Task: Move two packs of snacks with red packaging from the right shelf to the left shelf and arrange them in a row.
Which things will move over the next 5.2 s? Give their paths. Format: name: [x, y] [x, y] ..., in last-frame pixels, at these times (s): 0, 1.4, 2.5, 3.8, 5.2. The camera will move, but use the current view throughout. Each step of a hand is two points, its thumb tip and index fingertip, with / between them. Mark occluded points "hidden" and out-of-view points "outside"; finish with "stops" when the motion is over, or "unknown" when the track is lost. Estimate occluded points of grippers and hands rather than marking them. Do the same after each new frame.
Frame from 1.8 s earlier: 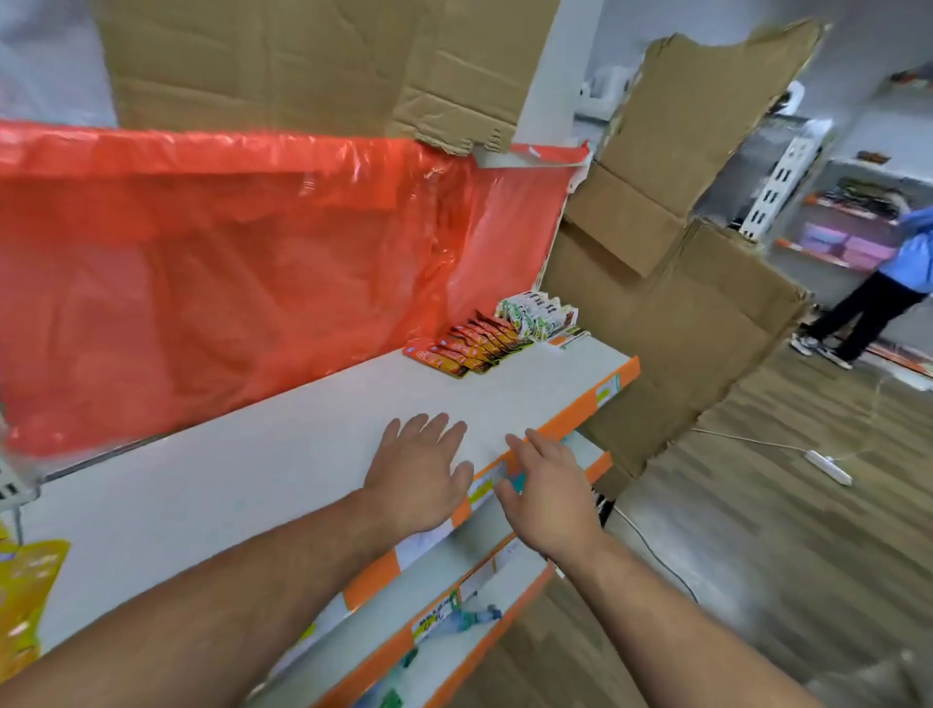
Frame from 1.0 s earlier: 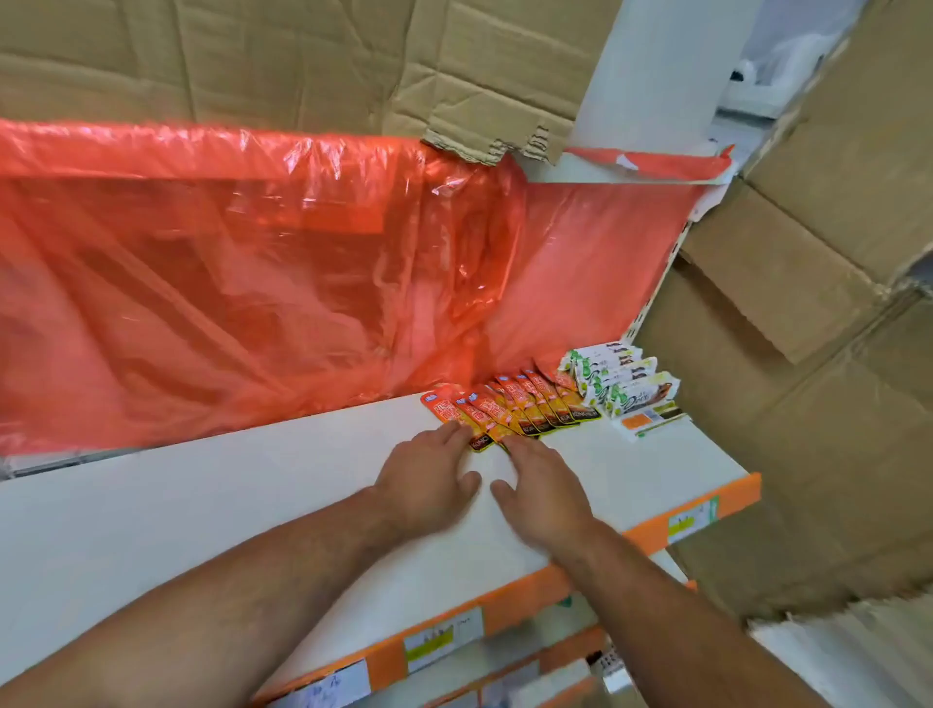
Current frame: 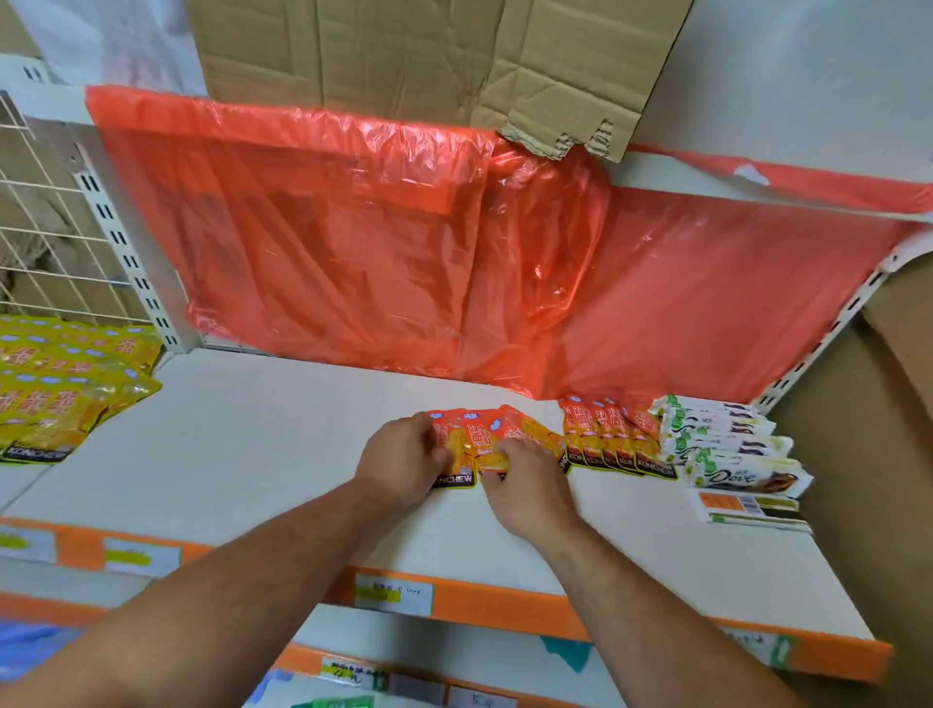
red and yellow snack pack: [452, 445] [445, 441] [230, 524] outside outside
red and yellow snack pack: [487, 439] [471, 445] [281, 518] outside outside
left hand: [449, 452]/[429, 448] [431, 452]/[416, 417] [204, 567]/[195, 547] outside outside
right hand: [486, 466]/[496, 441] [447, 469]/[469, 451] [274, 541]/[275, 543] outside outside

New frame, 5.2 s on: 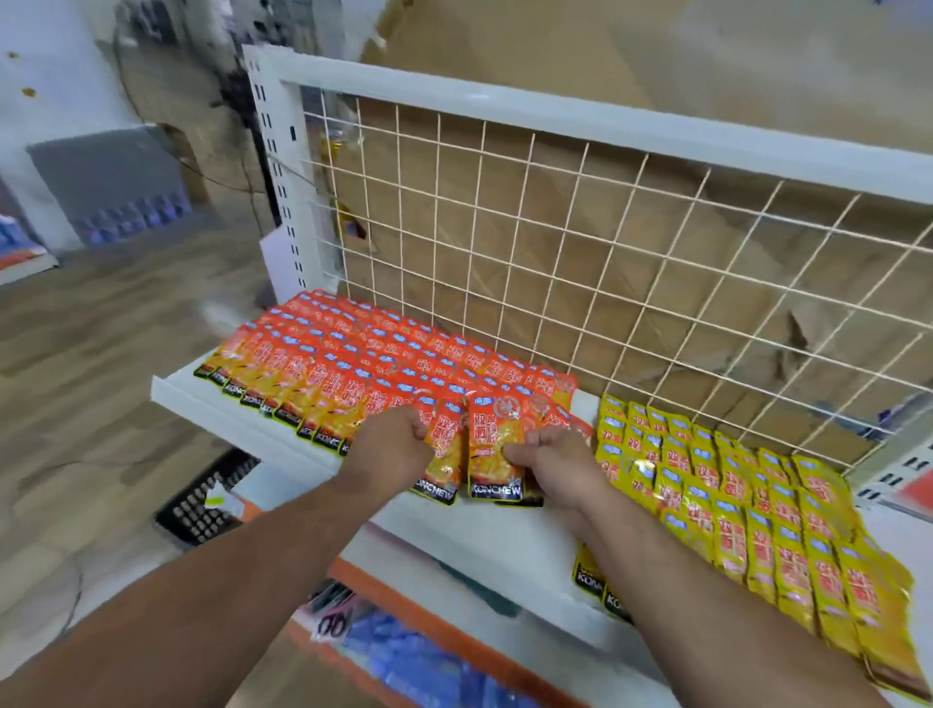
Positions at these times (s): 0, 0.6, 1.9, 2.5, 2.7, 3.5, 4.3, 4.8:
red and yellow snack pack: [442, 450] [438, 448] [434, 420] [437, 458] [437, 458] hidden hidden hidden
red and yellow snack pack: [496, 445] [479, 459] [467, 424] [473, 473] [473, 473] hidden hidden hidden
left hand: [420, 447]/[421, 443] [417, 428]/[411, 421] [486, 485]/[506, 439] [743, 705]/[718, 611] outside outside outside outside
right hand: [503, 454]/[530, 452] [484, 472]/[504, 477] [504, 507]/[547, 478] outside/[808, 695] outside outside outside outside

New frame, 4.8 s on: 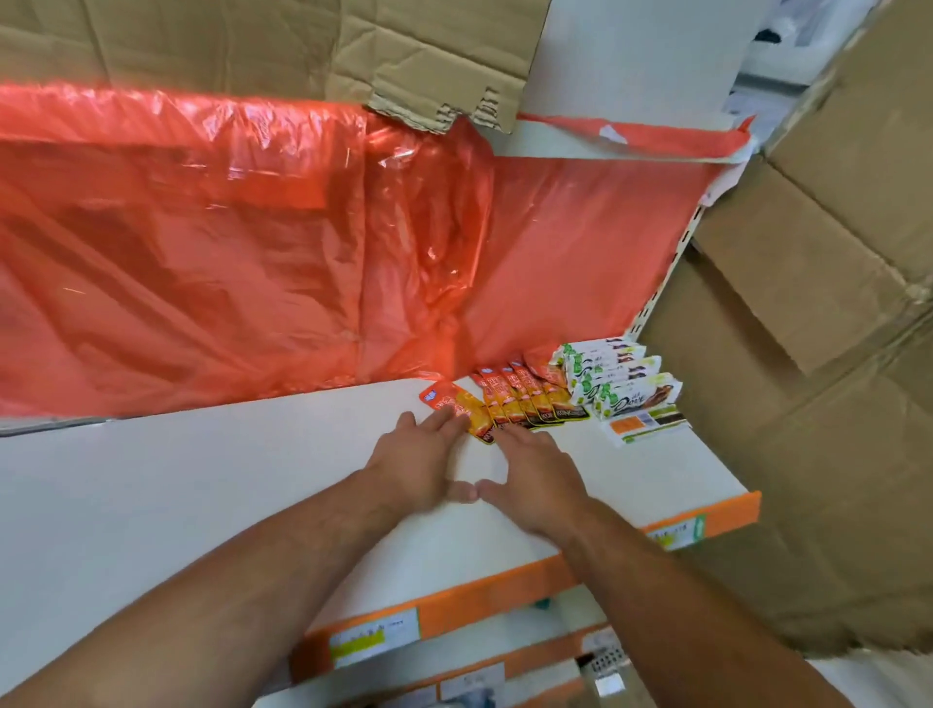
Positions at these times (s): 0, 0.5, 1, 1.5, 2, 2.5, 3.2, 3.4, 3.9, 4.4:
red and yellow snack pack: [459, 407] [464, 411] [462, 420] [437, 442] [439, 445] [375, 445] outside outside outside outside
red and yellow snack pack: [491, 397] [491, 397] [493, 397] [475, 438] [467, 447] [406, 440] outside outside outside outside
left hand: [479, 492]/[466, 414] [474, 499]/[467, 404] [472, 502]/[466, 420] [441, 449]/[411, 420] [438, 459]/[431, 431] [373, 463]/[359, 459] outside outside outside outside
right hand: [474, 478]/[494, 420] [469, 487]/[501, 407] [472, 495]/[489, 396] [473, 437]/[489, 428] [467, 476]/[490, 446] [398, 441]/[398, 442] outside outside outside outside

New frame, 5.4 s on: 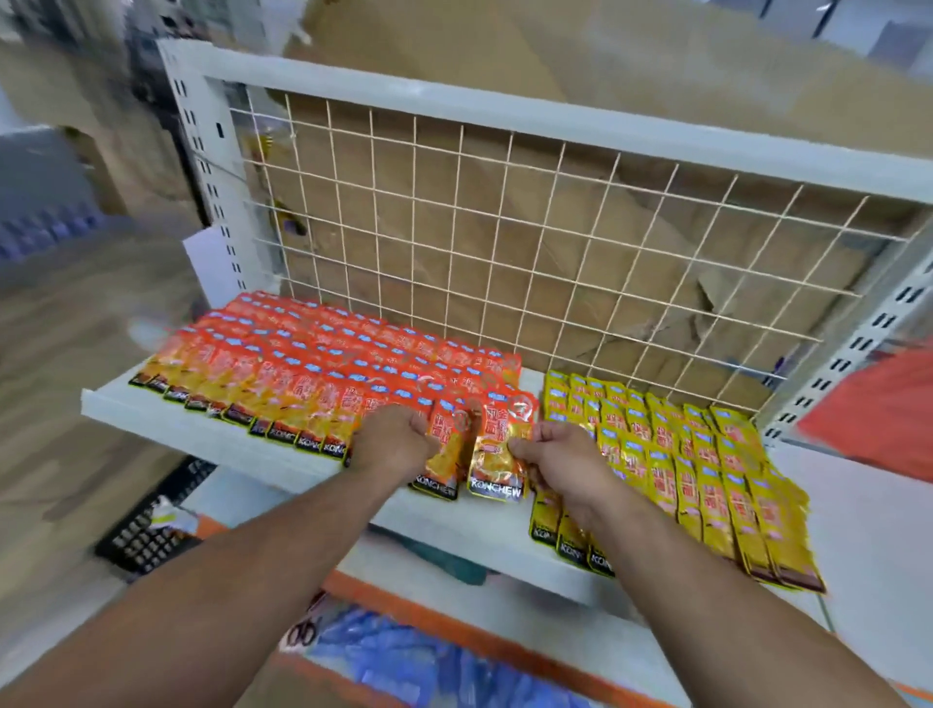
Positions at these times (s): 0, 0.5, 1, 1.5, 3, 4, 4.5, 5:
red and yellow snack pack: [501, 444] [496, 455] [487, 459] [472, 460] [483, 471] hidden hidden hidden
left hand: [438, 440]/[429, 438] [438, 436]/[422, 429] [442, 408]/[432, 371] [435, 416]/[428, 368] [658, 527]/[646, 463] outside outside outside
right hand: [506, 445]/[531, 449] [503, 453]/[526, 461] [497, 459]/[517, 466] [483, 454]/[487, 464] [675, 568]/[701, 510] outside outside outside

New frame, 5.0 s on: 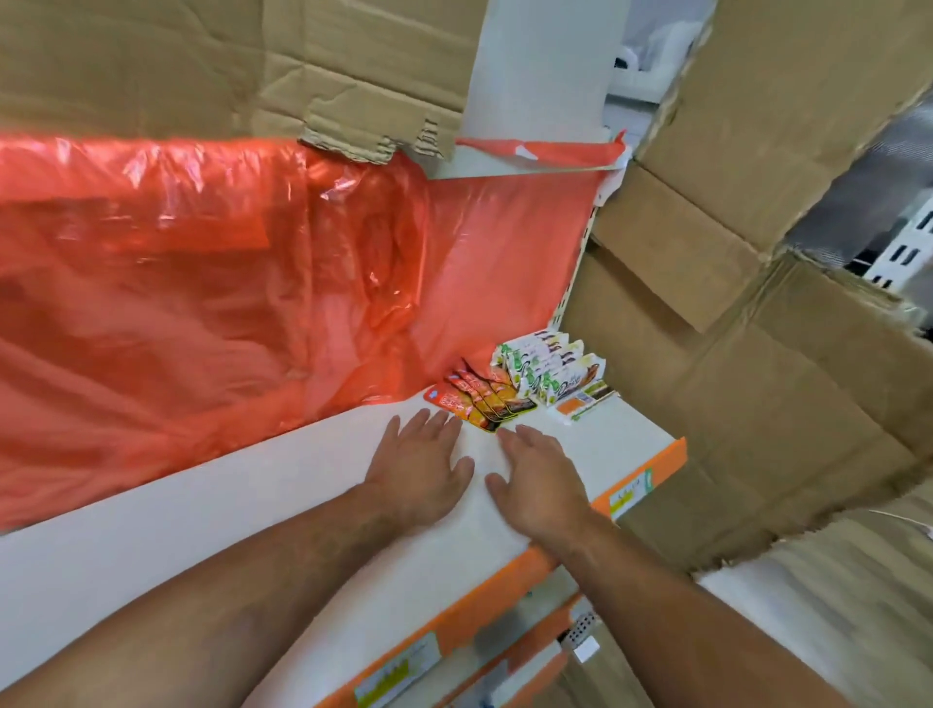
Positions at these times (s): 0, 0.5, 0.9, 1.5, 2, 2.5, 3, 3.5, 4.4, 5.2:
red and yellow snack pack: [459, 407] [456, 397] [454, 395] [436, 451] [389, 475] [359, 486] [334, 525] [254, 704] hidden hidden
red and yellow snack pack: [475, 397] [476, 382] [473, 385] [457, 425] [430, 460] [411, 478] [414, 471] [318, 623] hidden hidden
left hand: [471, 453]/[460, 412] [468, 422]/[456, 395] [476, 415]/[461, 402] [438, 440]/[424, 446] [409, 480]/[346, 475] [346, 500]/[330, 481] [329, 548]/[321, 549] outside unknown
right hand: [486, 470]/[501, 424] [502, 422]/[476, 390] [497, 417]/[474, 395] [460, 428]/[450, 430] [408, 462]/[434, 440] [402, 507]/[429, 462] [419, 509]/[410, 482] [328, 645]/[325, 646] unknown

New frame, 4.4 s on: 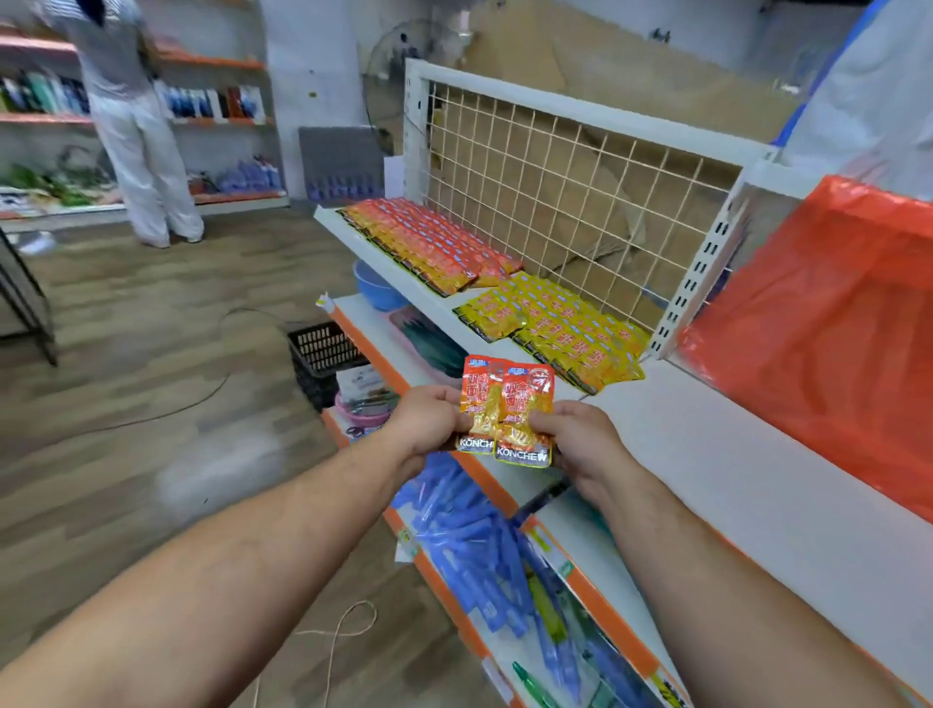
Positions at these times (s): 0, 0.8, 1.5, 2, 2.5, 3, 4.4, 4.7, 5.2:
red and yellow snack pack: [480, 404] [388, 294] [341, 243] [305, 207] [325, 190] [352, 199] [342, 202] [341, 202] [337, 196]
red and yellow snack pack: [525, 415] [422, 292] [369, 240] [331, 212] [348, 194] [367, 194] [355, 207] stops
left hand: [463, 430]/[471, 416] [378, 313]/[384, 301] [332, 255]/[337, 245] [295, 218]/[295, 209] [316, 199]/[316, 189] [339, 203]/[342, 200] [342, 187]/[351, 184] stops
right hand: [524, 421]/[527, 420] [422, 296]/[423, 295] [370, 244]/[371, 244] [334, 216]/[338, 212] [348, 199]/[348, 196] [368, 197]/[368, 195] [357, 210]/[357, 208] stops

